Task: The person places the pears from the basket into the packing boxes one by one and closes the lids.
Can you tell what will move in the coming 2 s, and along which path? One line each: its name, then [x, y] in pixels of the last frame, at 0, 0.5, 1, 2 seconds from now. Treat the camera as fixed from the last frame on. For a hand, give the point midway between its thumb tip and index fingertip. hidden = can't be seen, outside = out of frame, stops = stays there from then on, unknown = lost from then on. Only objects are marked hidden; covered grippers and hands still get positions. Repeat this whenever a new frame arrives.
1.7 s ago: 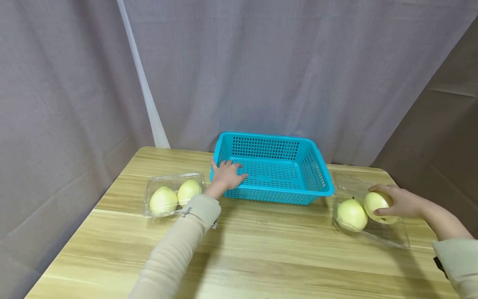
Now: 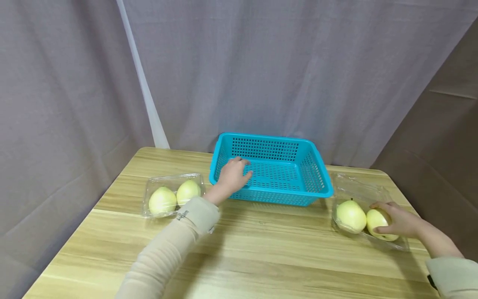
left hand: [260, 168] [276, 174] [282, 178] [330, 200]

